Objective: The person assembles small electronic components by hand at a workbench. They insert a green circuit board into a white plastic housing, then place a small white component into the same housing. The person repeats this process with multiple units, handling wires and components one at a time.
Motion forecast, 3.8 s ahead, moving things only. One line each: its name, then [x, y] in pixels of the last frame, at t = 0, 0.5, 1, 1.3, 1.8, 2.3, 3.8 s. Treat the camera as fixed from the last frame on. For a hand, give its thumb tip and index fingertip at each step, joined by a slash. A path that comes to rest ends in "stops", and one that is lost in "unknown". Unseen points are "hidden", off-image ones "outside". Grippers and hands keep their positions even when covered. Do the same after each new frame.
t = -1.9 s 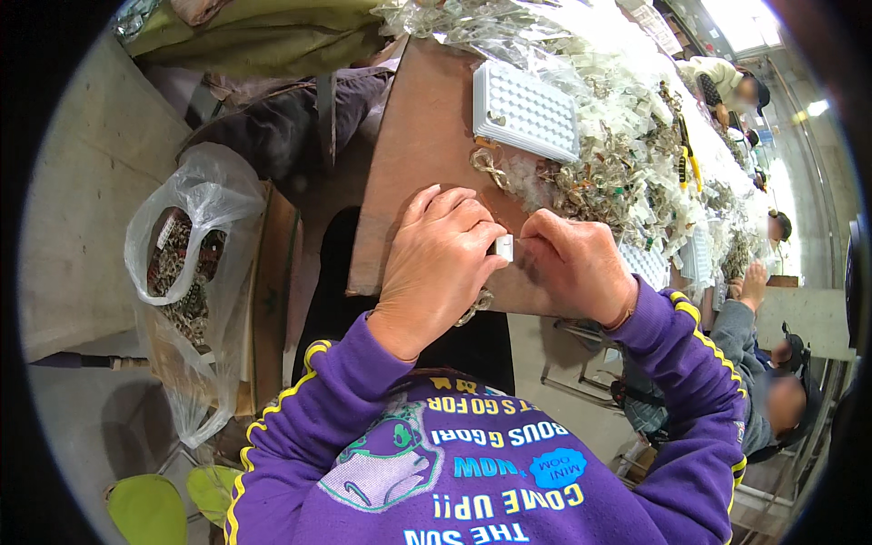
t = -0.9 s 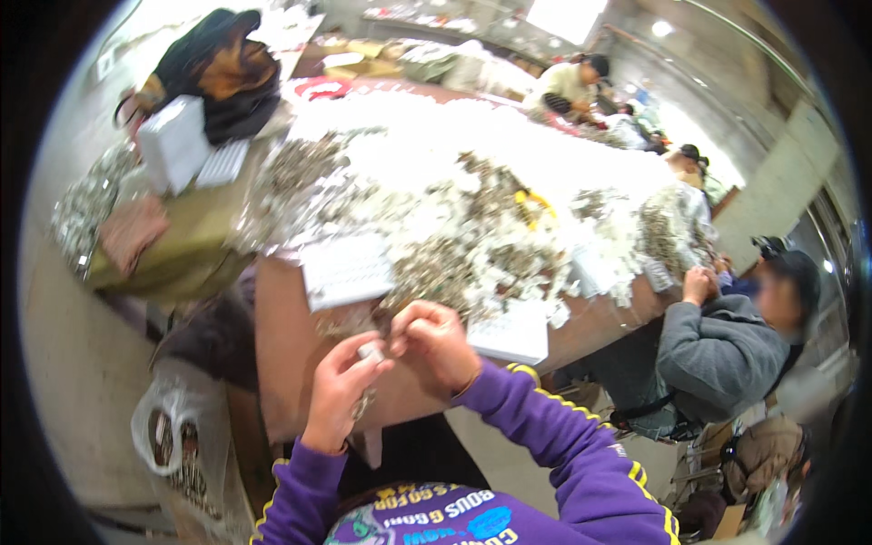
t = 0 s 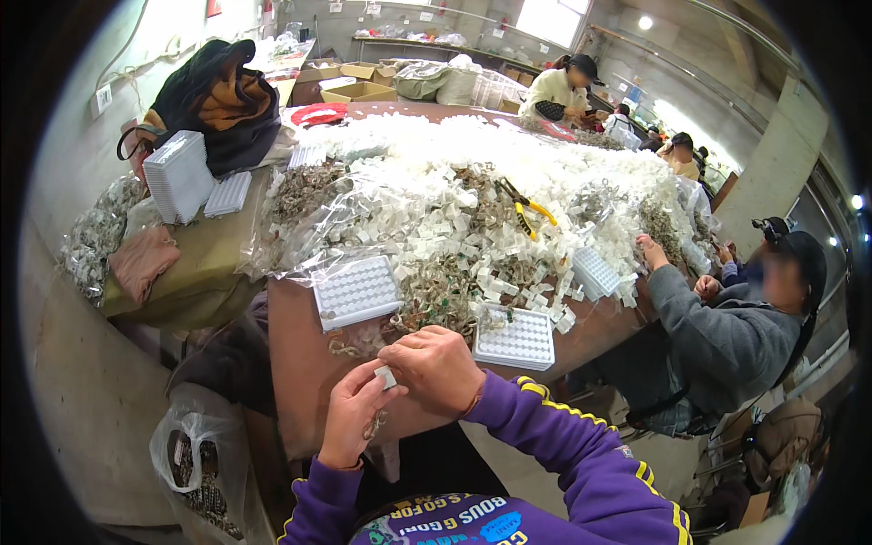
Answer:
right hand: [394, 369]/[391, 358] [402, 353]/[403, 347] [398, 367]/[399, 362] [401, 372]/[403, 368] stops

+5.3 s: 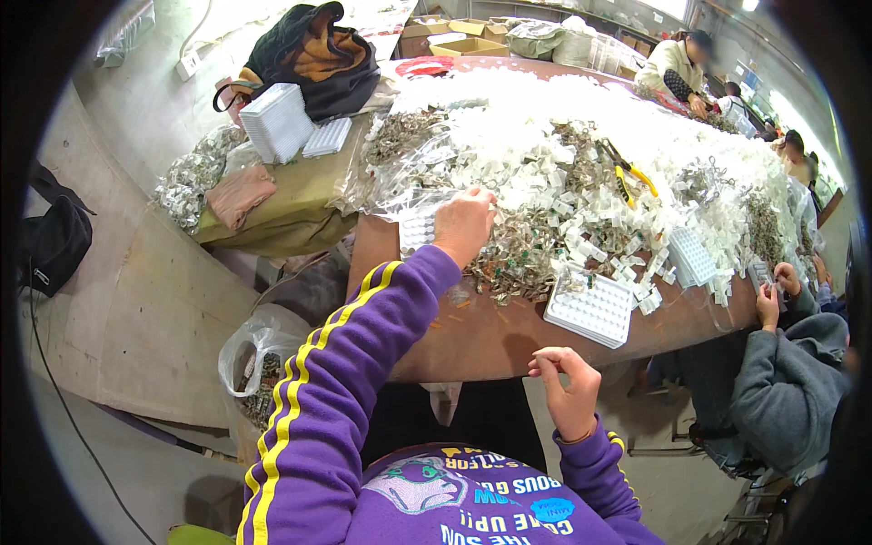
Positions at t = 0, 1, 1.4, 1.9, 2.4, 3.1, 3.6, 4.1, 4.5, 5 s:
white hinged plastic housing: hidden [472, 302] [477, 305] [446, 294] [420, 301] [407, 324] [426, 332] [429, 332] [439, 338] [454, 342]
green circuit board with coiled wire: hidden hidden hidden hidden [462, 317] [472, 323] [475, 326] [468, 338] [481, 351] [472, 365]
green circuit board with coiled wire: hidden hidden hidden hidden hidden hidden [477, 315] [481, 318] [484, 322] [493, 328]
left hand: [495, 214]/[491, 207] [459, 300]/[453, 296] [469, 321]/[468, 301] [439, 305]/[439, 291] [406, 309]/[410, 295] [429, 319]/[442, 308] [458, 329]/[469, 321] [461, 326]/[467, 332] [472, 336]/[478, 334] [478, 338]/[480, 339]
right hand: [539, 360]/[538, 356] [513, 310]/[510, 281] [540, 297]/[533, 289] [511, 335]/[505, 323] [489, 333]/[479, 325] [488, 345]/[476, 336] [496, 342]/[491, 332] [493, 342]/[485, 336] [488, 343]/[483, 333] [477, 373]/[470, 377]

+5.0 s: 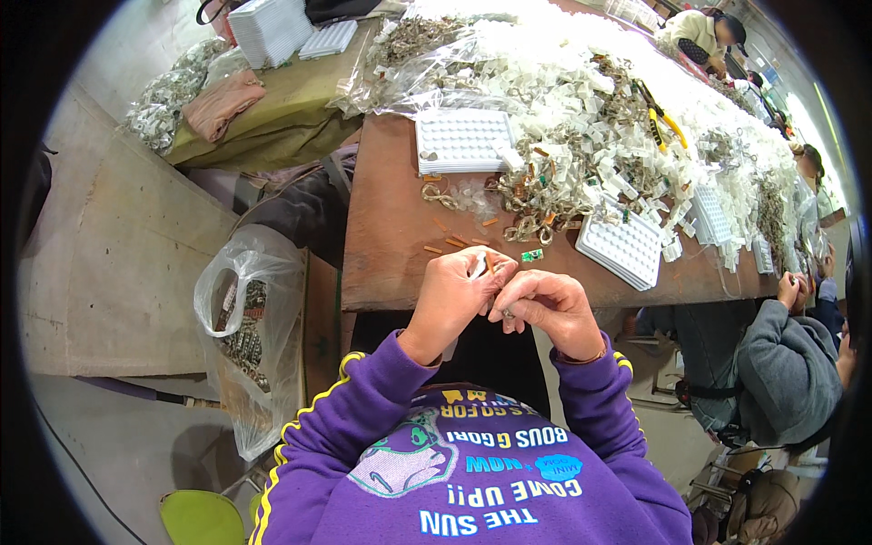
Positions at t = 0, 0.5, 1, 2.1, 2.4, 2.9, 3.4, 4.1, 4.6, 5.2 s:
white hinged plastic housing: [478, 266] [446, 255] [429, 265] [434, 290] [446, 286] [457, 288] [465, 284] [492, 298] [469, 279] [464, 276]
green circuit board with coiled wire: [501, 294] [510, 278] [502, 277] [485, 322] [481, 329] [487, 334] [484, 344] [482, 368] [483, 348] [487, 346]
left hand: [508, 263]/[506, 265] [483, 247]/[503, 244] [482, 260]/[483, 253] [448, 297]/[459, 295] [451, 295]/[464, 277] [461, 310]/[450, 288] [470, 310]/[455, 295] [490, 326]/[477, 310] [482, 298]/[465, 291] [477, 295]/[459, 290]
right hand: [511, 304]/[503, 309] [516, 300]/[506, 299] [514, 312]/[511, 292] [485, 304]/[483, 294] [484, 306]/[480, 302] [491, 302]/[479, 306] [481, 306]/[480, 308] [496, 320]/[479, 312] [487, 320]/[485, 318] [489, 327]/[487, 325]

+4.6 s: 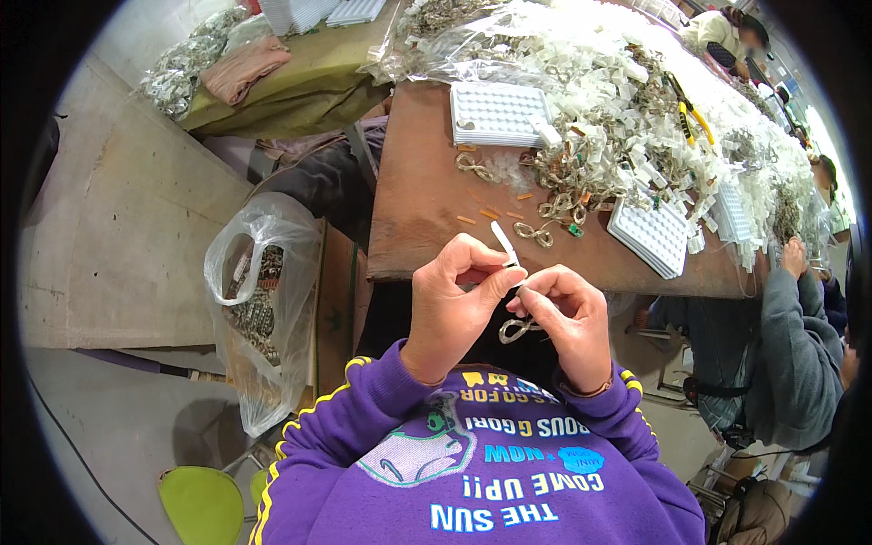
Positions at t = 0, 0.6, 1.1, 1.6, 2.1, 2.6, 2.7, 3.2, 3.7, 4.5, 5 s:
white hinged plastic housing: [507, 251] [502, 247] [503, 252] [504, 242] [451, 159] [455, 166] [455, 166] [462, 168] [468, 168] [454, 167] [457, 168]
green circuit board with coiled wire: [516, 324] [520, 323] [513, 315] [499, 297] [474, 220] [480, 223] [475, 226] stops
silver button battery: [469, 124] [469, 124] [469, 124] [469, 124] [469, 124] [469, 121] [466, 123] [456, 163] [456, 168] hidden hidden
left hand: [519, 271]/[502, 264] [514, 268]/[495, 262] [515, 274]/[497, 268] [482, 240]/[493, 244] [442, 166]/[447, 162] [441, 172]/[450, 171] [441, 173]/[451, 171] [451, 176]/[455, 172] [457, 179]/[461, 176] [437, 174]/[450, 171] [438, 174]/[452, 171]
right hand: [522, 295]/[519, 293] [523, 303]/[521, 301] [526, 291]/[530, 290] [509, 277]/[515, 275] [489, 133]/[486, 124] [481, 121]/[478, 114] [478, 125]/[475, 119] [484, 169]/[480, 158] [479, 192]/[474, 176] [482, 169]/[471, 142] [511, 123]/[516, 119]

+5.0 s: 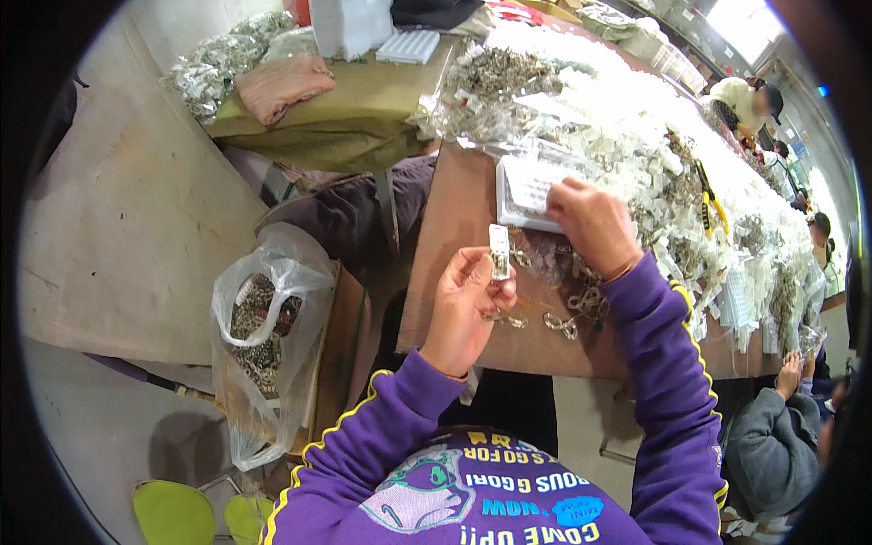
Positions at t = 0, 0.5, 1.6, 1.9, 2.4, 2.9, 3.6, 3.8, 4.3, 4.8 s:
white plastic battery tray: [542, 191] [545, 184] [708, 319] [689, 331] [679, 317] [685, 331] stops
green circuit board with coiled wire: hidden hidden [680, 297] [680, 297] [680, 297] [680, 297] [692, 308] [692, 304] [651, 291] hidden
right hand: [553, 208]/[558, 205] [576, 203]/[555, 175] [715, 354]/[717, 332] [688, 362]/[685, 339] [648, 343]/[656, 322] [660, 361]/[671, 346] [676, 313]/[682, 296] [679, 308]/[683, 294] [648, 294]/[657, 275] [616, 231]/[613, 226]

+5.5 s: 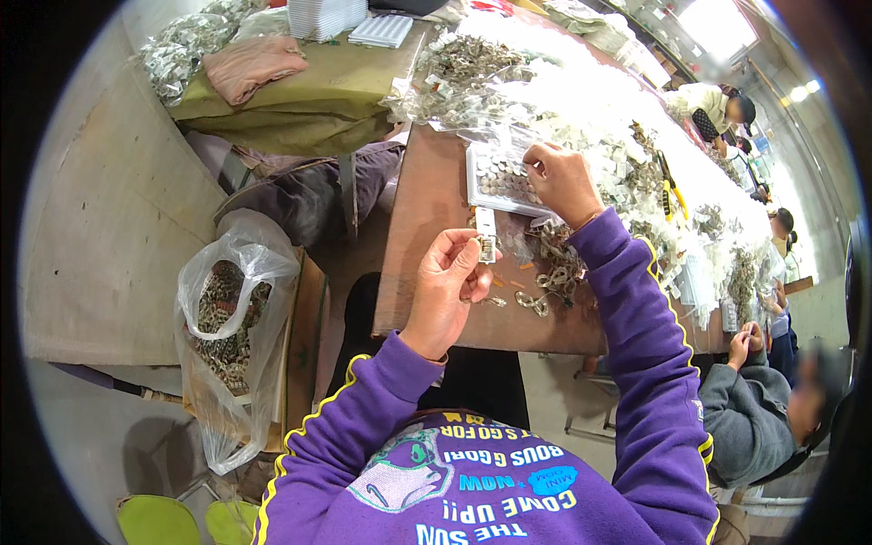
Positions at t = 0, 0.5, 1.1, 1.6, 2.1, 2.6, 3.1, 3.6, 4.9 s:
white hinged plastic housing: [486, 236] [486, 236] [480, 236] [513, 269] [513, 285] [525, 288] [486, 248] stops
green circuit board with coiled wire: [493, 298] [489, 297] [482, 300] [498, 332] [501, 334] [520, 329] [499, 286] [484, 292] [489, 291]
left hand: [469, 240]/[478, 239] [475, 243]/[480, 237] [466, 241]/[470, 240] [493, 264]/[506, 260] [492, 266]/[518, 263] [516, 288]/[525, 278] [469, 247]/[481, 232] [475, 255]/[482, 236] [467, 249]/[482, 233]
right hand: [529, 165]/[526, 161] [500, 245]/[502, 237] [493, 268]/[488, 246] [514, 256]/[515, 248] [519, 301]/[524, 277] [527, 303]/[531, 278] [551, 260]/[555, 237] [526, 277]/[527, 277] [515, 272]/[515, 263]

